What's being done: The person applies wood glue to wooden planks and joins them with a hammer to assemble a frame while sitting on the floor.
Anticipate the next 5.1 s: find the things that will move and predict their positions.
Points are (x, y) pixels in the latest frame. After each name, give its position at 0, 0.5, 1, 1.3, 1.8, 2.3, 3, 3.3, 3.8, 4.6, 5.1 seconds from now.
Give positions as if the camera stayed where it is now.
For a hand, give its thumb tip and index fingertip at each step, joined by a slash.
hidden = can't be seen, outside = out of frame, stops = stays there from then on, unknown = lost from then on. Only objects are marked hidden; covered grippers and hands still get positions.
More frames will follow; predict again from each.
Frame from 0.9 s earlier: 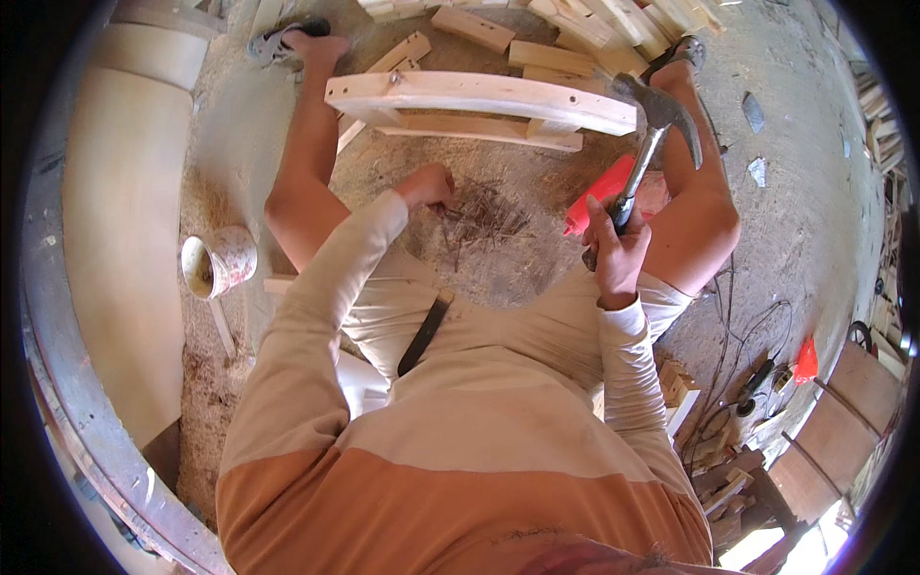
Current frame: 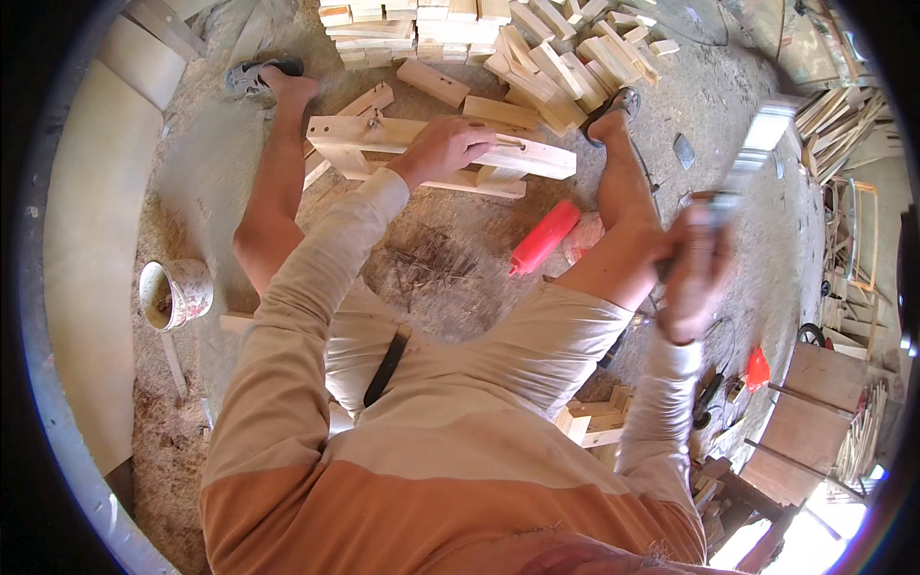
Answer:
claw hammer: (745, 165) (591, 193) (637, 177) (664, 168) (630, 221) (643, 225) (533, 136) (504, 145) (509, 120) (527, 111) (449, 165)
wooden frame assembly: (438, 149) (445, 151) (441, 154) (446, 154) (454, 142) (480, 139) (483, 146) stops
left hand: (491, 149)/(489, 143) (495, 153)/(495, 148) (493, 152)/(493, 148) (499, 155)/(498, 151) (473, 105)/(454, 105) (494, 101)/(476, 98) (368, 106)/(359, 113) (365, 157)/(363, 153) (363, 152)/(373, 141) stops
right hand: (705, 211)/(693, 202) (618, 225)/(613, 226) (816, 311)/(783, 289) (608, 230)/(618, 232) (581, 266)/(581, 276) (588, 262)/(586, 273) (523, 201)/(531, 206) (500, 197)/(513, 203) (509, 172)/(519, 175) (519, 173)/(529, 174) (472, 220)/(487, 217)

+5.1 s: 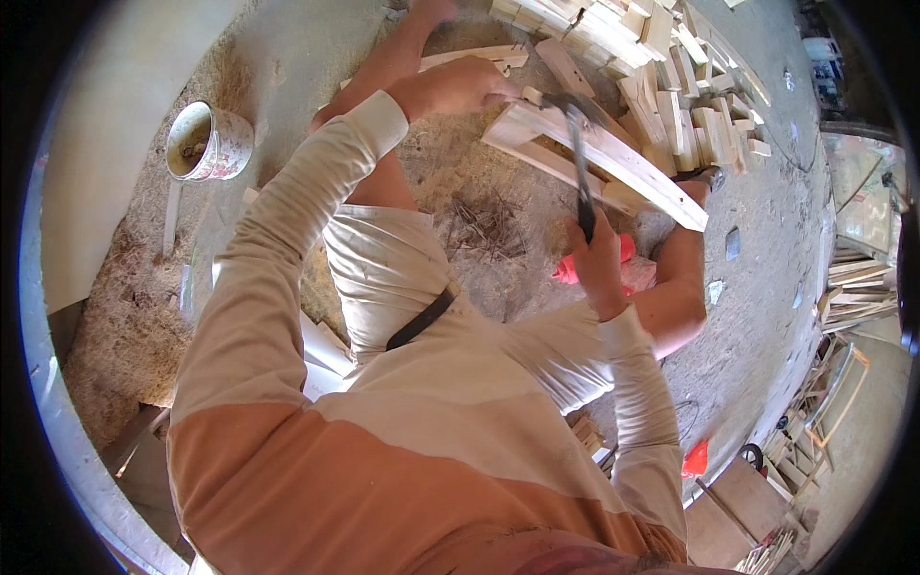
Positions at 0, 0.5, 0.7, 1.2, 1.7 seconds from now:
claw hammer: (581, 161) (587, 177) (584, 176) (857, 301) (646, 135)
left hand: (501, 102)/(520, 97) (494, 93)/(501, 86) (485, 96)/(495, 87) (483, 90)/(499, 84) (473, 92)/(496, 88)
right hand: (577, 220)/(588, 224) (573, 231)/(583, 239) (568, 230)/(574, 236) (860, 288)/(844, 254) (625, 207)/(631, 214)

